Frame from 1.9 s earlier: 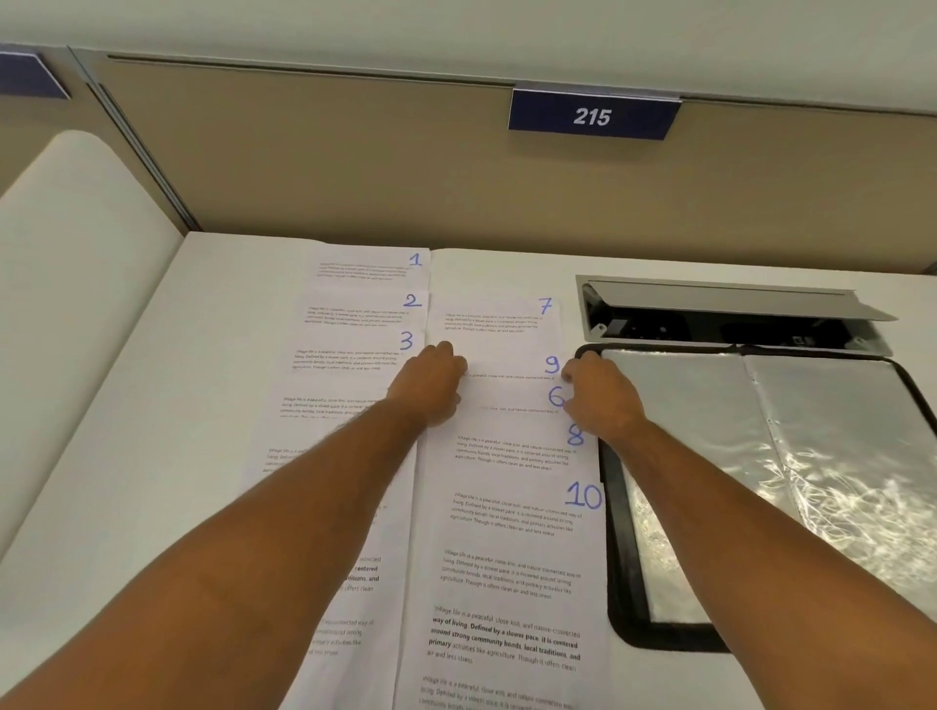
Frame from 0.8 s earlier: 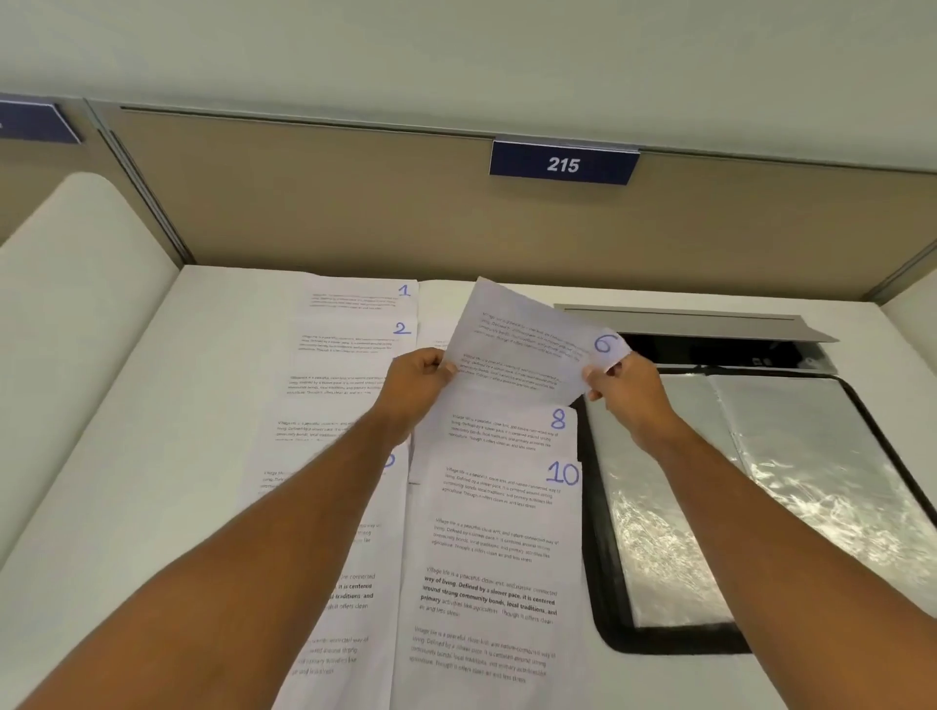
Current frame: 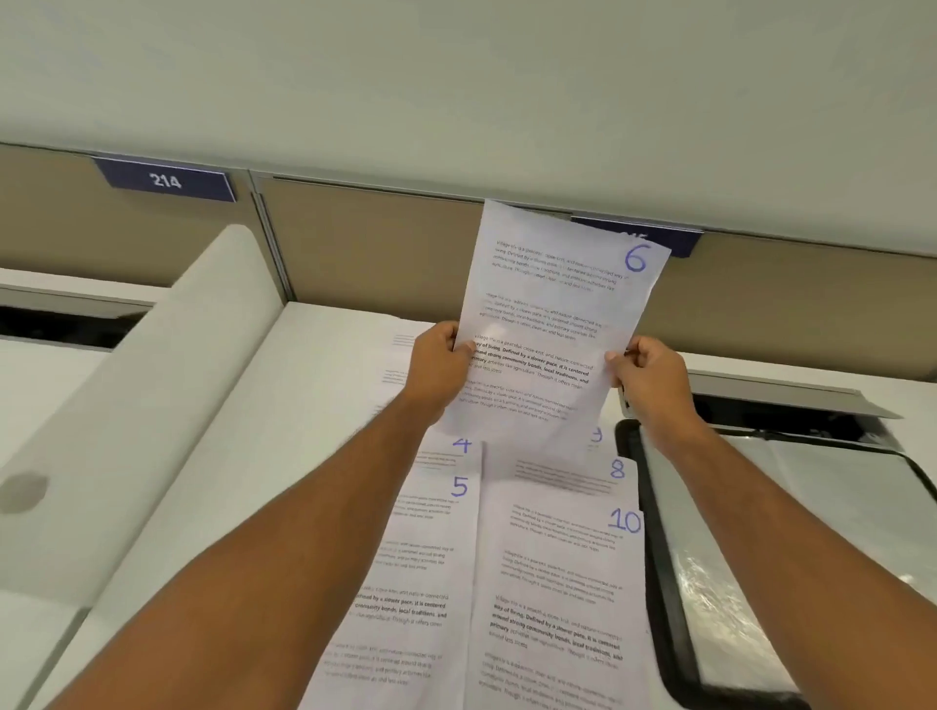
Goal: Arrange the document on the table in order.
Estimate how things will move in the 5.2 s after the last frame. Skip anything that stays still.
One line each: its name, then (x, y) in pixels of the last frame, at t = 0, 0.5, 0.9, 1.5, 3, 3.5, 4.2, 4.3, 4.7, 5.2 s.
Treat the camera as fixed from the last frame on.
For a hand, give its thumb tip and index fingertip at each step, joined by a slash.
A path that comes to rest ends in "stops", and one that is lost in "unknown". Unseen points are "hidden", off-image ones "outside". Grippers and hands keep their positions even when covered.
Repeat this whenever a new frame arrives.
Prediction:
printed sheet numbered 6: (545, 329) (402, 358) (337, 362) (320, 378) (300, 372) stops
printed sheet numbered 7: (533, 383) (533, 383) (533, 383) (533, 383) (533, 383) (533, 383) (556, 386) (560, 380) (576, 352) (554, 284)
left hand: (465, 343)/(472, 340) (317, 357)/(314, 338) (263, 368)/(268, 349) (255, 395)/(259, 377) (454, 392)/(451, 373) (514, 384)/(512, 363) (512, 365)/(518, 353) (511, 362)/(514, 344) (516, 351)/(521, 346) (481, 275)/(487, 274)
right hand: (607, 356)/(607, 361) (446, 372)/(458, 349) (376, 375)/(371, 366) (351, 402)/(355, 383) (515, 424)/(524, 403) (586, 398)/(583, 382) (600, 380)/(596, 380) (605, 370)/(601, 372) (651, 293)/(651, 295) (613, 318)/(607, 310)

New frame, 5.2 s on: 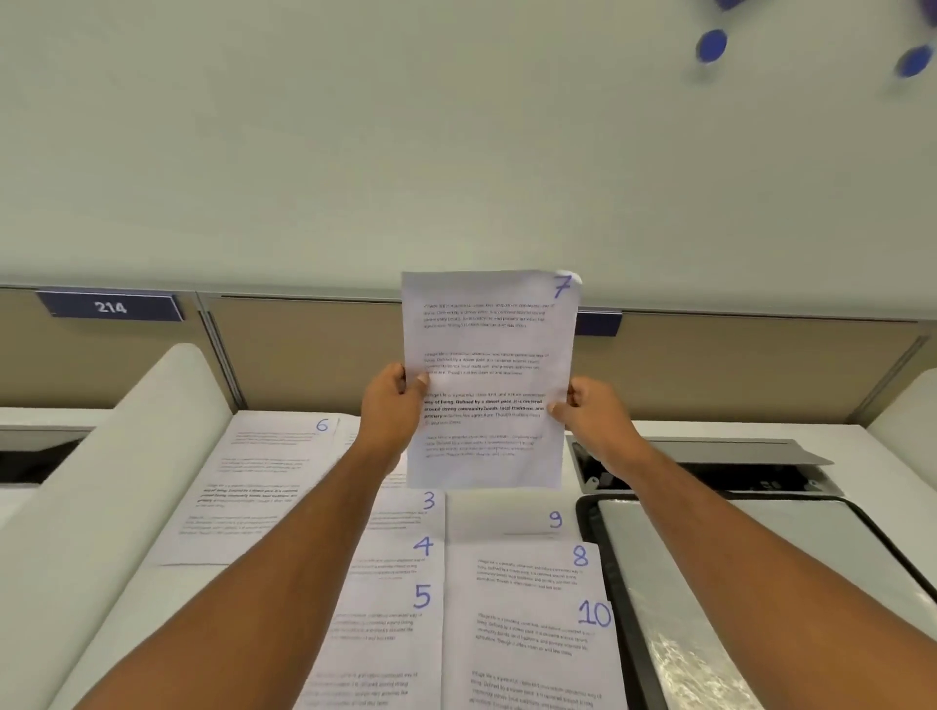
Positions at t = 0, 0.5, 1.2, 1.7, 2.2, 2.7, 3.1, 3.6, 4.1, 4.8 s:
printed sheet numbered 7: (488, 381) (394, 466) (263, 521) (260, 536) (259, 537) (253, 541) (223, 527) stops
printed sheet numbered 8: (521, 567) (521, 567) (521, 567) (521, 567) (521, 567) (521, 567) (521, 567) (521, 567) (521, 567) (538, 524)
left hand: (420, 376)/(426, 374) (319, 478)/(322, 472) (167, 518)/(179, 502) (158, 546)/(176, 528) (177, 557)/(193, 544) (187, 552)/(204, 540) (278, 538)/(286, 524) (449, 538)/(453, 513) (490, 565)/(486, 534) (479, 521)/(468, 495)
right hand: (549, 403)/(543, 397) (451, 474)/(459, 480) (314, 517)/(313, 503) (299, 535)/(309, 510) (293, 540)/(302, 520) (301, 534)/(309, 516) (378, 538)/(382, 528) (504, 543)/(507, 526) (580, 559)/(570, 535) (593, 510)/(594, 515)

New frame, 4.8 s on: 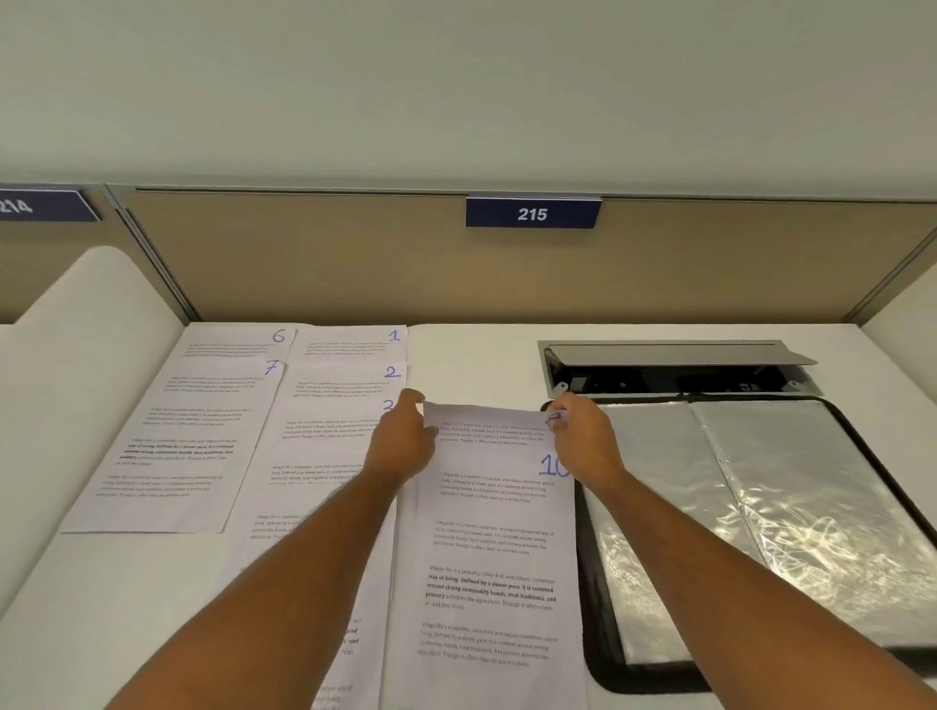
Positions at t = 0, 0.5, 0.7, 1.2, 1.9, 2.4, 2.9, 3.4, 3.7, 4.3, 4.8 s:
printed sheet numbered 8: (490, 429) (508, 410) (510, 394) (459, 386) (263, 406) (169, 483) (178, 498) (176, 503) (182, 504) (154, 493) (154, 493)
left hand: (434, 427)/(424, 403) (436, 397)/(440, 394) (427, 367)/(434, 366) (379, 370)/(382, 360) (177, 409)/(172, 394) (54, 491)/(62, 474) (66, 509)/(89, 467) (71, 525)/(94, 498) (75, 531)/(97, 505) (194, 486)/(212, 470) (390, 444)/(395, 410)
right hand: (552, 414)/(552, 419) (584, 405)/(588, 394) (586, 407)/(586, 410) (539, 348)/(529, 350) (343, 411)/(340, 392) (243, 475)/(234, 454) (235, 487)/(232, 470) (227, 497)/(225, 477) (210, 500)/(221, 473) (314, 473)/(328, 457) (479, 443)/(486, 427)

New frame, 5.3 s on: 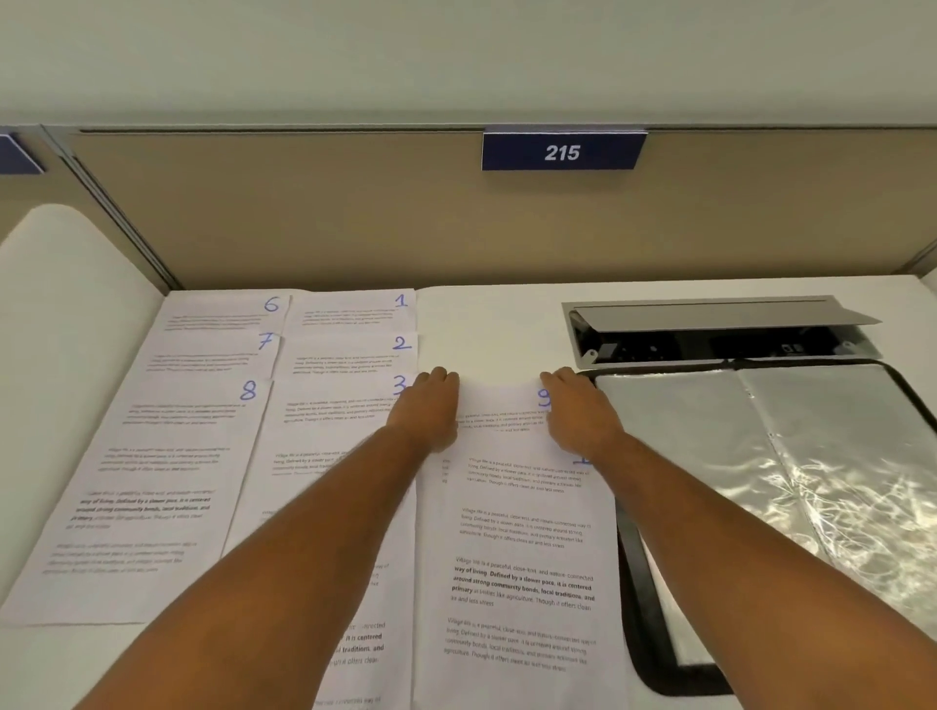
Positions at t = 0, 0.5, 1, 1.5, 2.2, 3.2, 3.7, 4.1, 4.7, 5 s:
printed sheet numbered 9: (501, 411) (507, 407) (526, 373) (500, 290) (261, 428) (136, 559) (136, 561) (117, 556) stops
left hand: (450, 416)/(451, 388) (456, 410)/(451, 363) (451, 384)/(452, 380) (399, 292)/(402, 305) (149, 439)/(141, 397) (15, 578)/(44, 547) (29, 603)/(51, 572) (125, 562)/(140, 540) (345, 491)/(350, 466) (435, 479)/(433, 437)
right hand: (558, 409)/(546, 380) (564, 394)/(563, 397) (622, 333)/(622, 344) (590, 328)/(584, 324) (352, 436)/(356, 440) (215, 548)/(222, 528) (203, 554)/(230, 531) (244, 538)/(269, 517) (474, 491)/(490, 466) (556, 477)/(571, 457)

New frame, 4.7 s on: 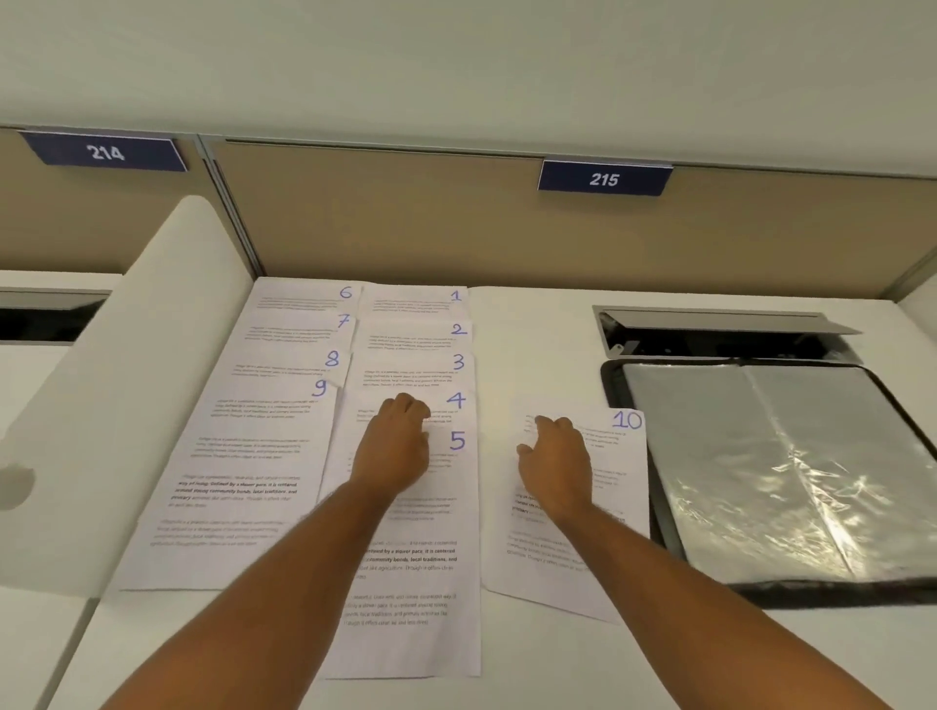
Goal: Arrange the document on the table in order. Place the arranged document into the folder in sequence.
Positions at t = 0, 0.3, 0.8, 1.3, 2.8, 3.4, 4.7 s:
printed sheet numbered 10: (571, 509) (571, 509) (567, 502) (571, 487) (392, 501) (252, 546) (228, 537)
left hand: (422, 437)/(426, 417) (495, 433)/(494, 399) (531, 439)/(526, 391) (533, 430)/(511, 381) (307, 484)/(311, 463) (166, 547)/(168, 522) (210, 577)/(223, 534)
right hand: (530, 441)/(541, 424) (596, 435)/(607, 420) (632, 430)/(641, 410) (630, 433)/(626, 410) (462, 479)/(463, 448) (306, 542)/(305, 514) (305, 556)/(315, 514)

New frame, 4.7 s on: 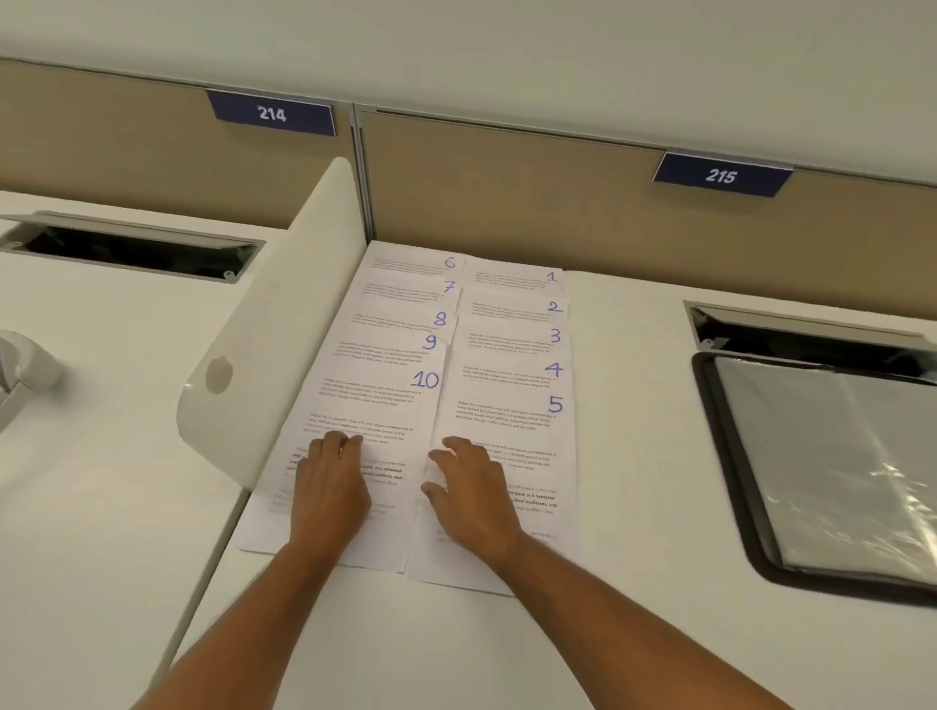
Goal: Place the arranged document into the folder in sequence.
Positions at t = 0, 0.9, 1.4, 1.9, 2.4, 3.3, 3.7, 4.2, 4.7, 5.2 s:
black folder with clear sleeves: (842, 471) (842, 471) (842, 471) (845, 478) (849, 478) (754, 465) (755, 468) (768, 471) stops
left hand: (342, 486)/(353, 453) (680, 477)/(662, 442) (775, 494)/(749, 479) (753, 470)/(724, 459) (737, 454)/(718, 450) (609, 441)/(592, 437) (604, 458)/(597, 448) (615, 484)/(608, 466) (688, 500)/(637, 478) (677, 498)/(648, 449)
right hand: (429, 479)/(435, 446) (733, 483)/(747, 455) outside outside outside outside outside (793, 518)/(783, 493) (692, 521)/(698, 499) (797, 480)/(786, 490)

